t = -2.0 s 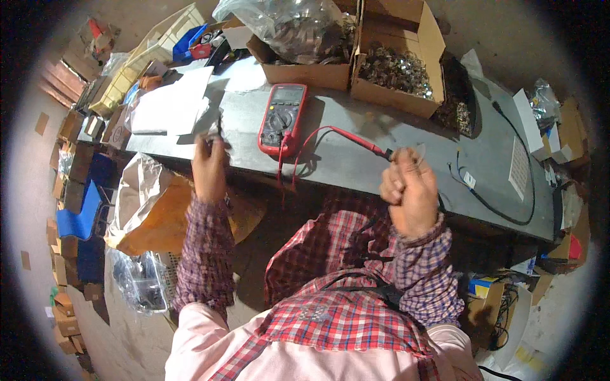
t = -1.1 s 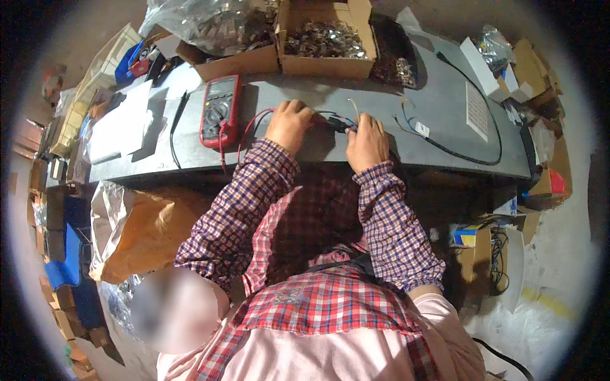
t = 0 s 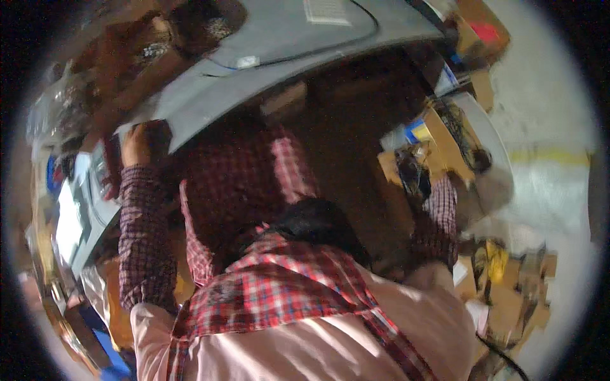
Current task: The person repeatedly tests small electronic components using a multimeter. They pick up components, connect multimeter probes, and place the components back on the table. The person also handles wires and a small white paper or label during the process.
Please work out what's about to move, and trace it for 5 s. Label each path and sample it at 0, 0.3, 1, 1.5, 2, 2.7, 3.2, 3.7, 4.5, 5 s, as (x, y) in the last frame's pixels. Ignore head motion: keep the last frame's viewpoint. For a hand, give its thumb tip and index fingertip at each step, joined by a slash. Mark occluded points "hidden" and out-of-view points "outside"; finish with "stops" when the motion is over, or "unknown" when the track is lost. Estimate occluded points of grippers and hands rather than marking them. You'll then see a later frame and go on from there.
red test probe: (151, 93) (151, 86) (146, 109) stops
black cable with plug and ring terminals: (372, 33) (372, 33) (353, 29) (177, 200) (155, 243) (101, 205) (111, 205) (111, 206) (113, 167) (114, 185)
sheet of printed sticker labels: (71, 198) (71, 198) (71, 198) (71, 198) (71, 198) (71, 204) (82, 226) (79, 229) (65, 199) (65, 194)
single peeled sticker label: hidden hidden hidden hidden hidden hidden hidden hidden (96, 186) (102, 205)
left hand: (150, 127)/(153, 119) (141, 104)/(138, 94) (187, 107)/(179, 94) (106, 215)/(115, 208) (130, 233)/(133, 225) (74, 209)/(78, 210) (97, 227)/(99, 218) (104, 225)/(106, 219) (69, 203)/(67, 215) (102, 203)/(107, 201)
right hand: (441, 157)/(447, 159) (418, 110)/(418, 108) (264, 66)/(265, 58) (212, 196)/(206, 186) (147, 237)/(140, 222) (92, 218)/(96, 221) (102, 220)/(102, 212) (103, 220)/(107, 213) (102, 180)/(104, 183) (104, 200)/(108, 199)

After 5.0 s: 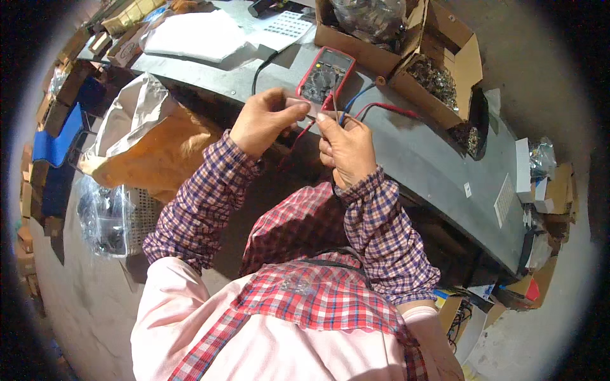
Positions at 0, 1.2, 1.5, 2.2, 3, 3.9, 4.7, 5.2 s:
black cable with plug and ring terminals: (341, 122) (312, 159) (343, 148) (353, 151) (314, 160) (343, 197) (323, 160) (320, 163)
single peeled sticker label: (303, 108) (312, 147) (301, 142) (317, 154) (317, 146) (312, 153) stops
left hand: (304, 107)/(302, 108) (298, 146)/(308, 145) (294, 144)/(299, 144) (303, 155)/(308, 154) (301, 145)/(308, 146) (298, 140)/(309, 141) (302, 159)/(308, 151) (300, 159)/(308, 152)
right hand: (322, 116)/(320, 119) (317, 157)/(315, 172) (333, 143)/(332, 151) (330, 148)/(341, 148) (314, 157)/(312, 171) (321, 157)/(321, 174) (323, 159)/(320, 159) (321, 162)/(318, 165)

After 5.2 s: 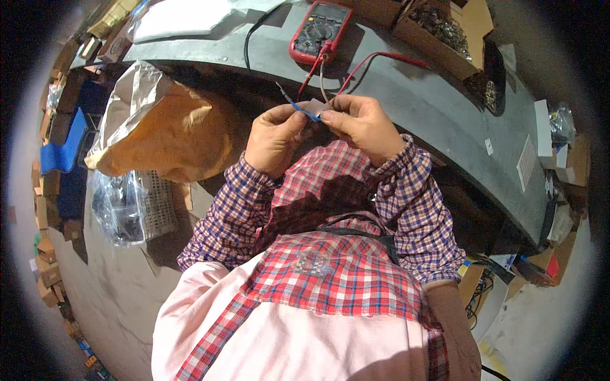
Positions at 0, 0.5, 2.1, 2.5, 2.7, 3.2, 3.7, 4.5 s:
black cable with plug and ring terminals: (322, 116) (320, 108) (307, 102) (305, 116) (352, 171) (399, 200) (427, 186) (387, 205)
single peeled sticker label: (313, 109) (307, 106) (296, 98) (283, 99) hidden hidden hidden hidden
left hand: (299, 114)/(308, 106) (301, 108)/(300, 108) (293, 101)/(284, 93) (279, 100)/(266, 96) (208, 100)/(203, 100) (160, 110)/(167, 107) (234, 116)/(233, 112) (312, 79)/(316, 62)
right hand: (323, 115)/(322, 119) (320, 110)/(321, 116) (306, 103)/(309, 110) (316, 128)/(314, 128) (359, 190)/(360, 169) (494, 243)/(495, 246) (531, 250)/(535, 264) (539, 255)/(541, 252)

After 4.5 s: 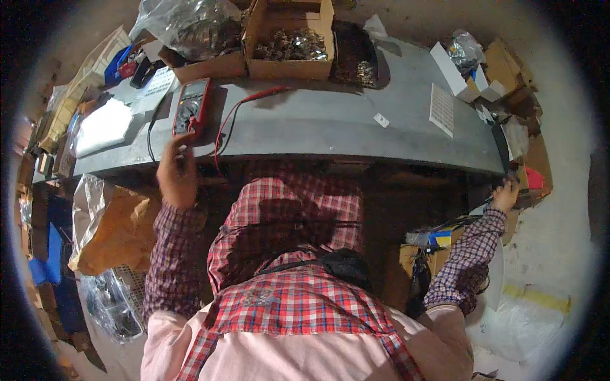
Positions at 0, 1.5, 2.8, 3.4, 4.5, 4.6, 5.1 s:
black test probe: (155, 112) (155, 112) (155, 112) (155, 112) (155, 112) (155, 112) (167, 120)
black cable with plug and ring terminals: (329, 223) (333, 217) (337, 216) (373, 157) (330, 134) (329, 130) (322, 127)
left hand: (194, 150)/(191, 137) (267, 108)/(272, 97) (267, 101)/(268, 94) (235, 93)/(238, 82) (211, 231)/(205, 210) (159, 194)/(167, 178) (159, 135)/(153, 133)
right hand: (505, 180)/(506, 176) (319, 109)/(314, 103) (305, 98)/(299, 89) (271, 212)/(270, 199) (207, 172)/(210, 175) stops

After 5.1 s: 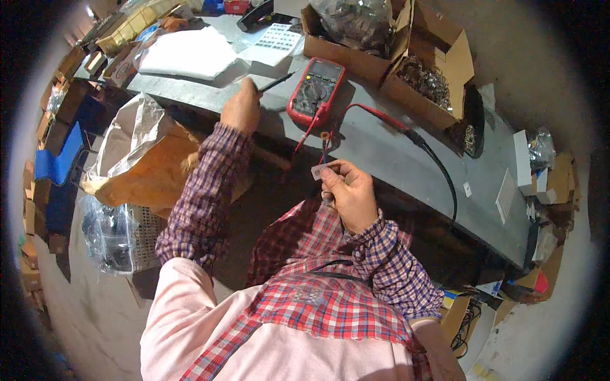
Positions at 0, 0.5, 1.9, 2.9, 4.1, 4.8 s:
black test probe: (273, 84) (262, 149) (259, 164) (254, 166) (255, 31) (247, 71)
black cable with plug and ring terminals: (454, 195) (449, 205) (455, 181) (457, 184) (457, 179) (419, 174)
single peeled sticker label: (318, 171) (308, 181) (297, 188) (293, 187) (310, 179) (431, 133)
left hand: (256, 96)/(250, 90) (243, 156)/(249, 148) (247, 167)/(249, 164) (245, 167)/(248, 164) (248, 46)/(244, 34) (360, 128)/(372, 108)
right hand: (322, 170)/(318, 172) (313, 176)/(310, 183) (299, 183)/(298, 191) (295, 183)/(294, 191) (314, 181)/(310, 184) (423, 144)/(429, 139)

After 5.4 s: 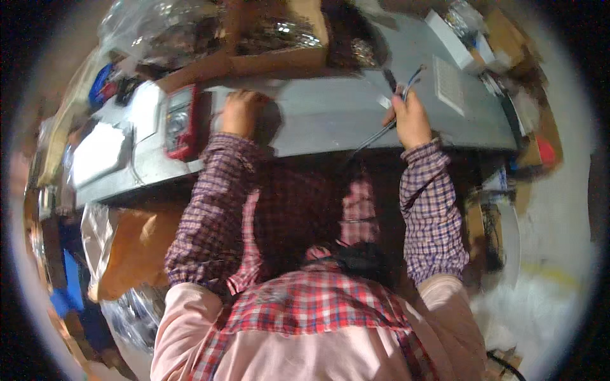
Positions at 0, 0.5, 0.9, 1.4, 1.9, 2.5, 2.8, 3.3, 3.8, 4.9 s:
red test probe: (224, 91) (225, 99) (226, 107) (228, 122) (228, 122) (253, 102) (244, 101) (231, 103) (211, 112) (163, 126)
black test probe: (126, 148) (126, 148) (126, 148) (126, 148) (126, 148) (126, 148) (126, 148) (136, 142) (142, 125) (132, 129)
black cable with plug and ring terminals: (376, 136) (472, 225) (430, 230) hidden hidden hidden hidden hidden hidden hidden
single peeled sticker label: (456, 158) (516, 218) hidden hidden hidden hidden hidden hidden hidden hidden
left hand: (251, 103)/(257, 96) (210, 107)/(207, 92) (214, 105)/(209, 91) (200, 136)/(190, 113) (154, 199)/(152, 204) (167, 190)/(150, 190) (150, 166)/(133, 162) (135, 160)/(131, 164) (144, 139)/(139, 145) (206, 141)/(206, 131)
right hand: (393, 100)/(393, 99) (511, 211)/(507, 211) (428, 244)/(434, 244) (399, 168)/(399, 159) (278, 173)/(272, 166) (223, 117)/(230, 105) (235, 117)/(242, 108) (234, 123)/(237, 116) (203, 129)/(211, 117) (390, 111)/(404, 102)

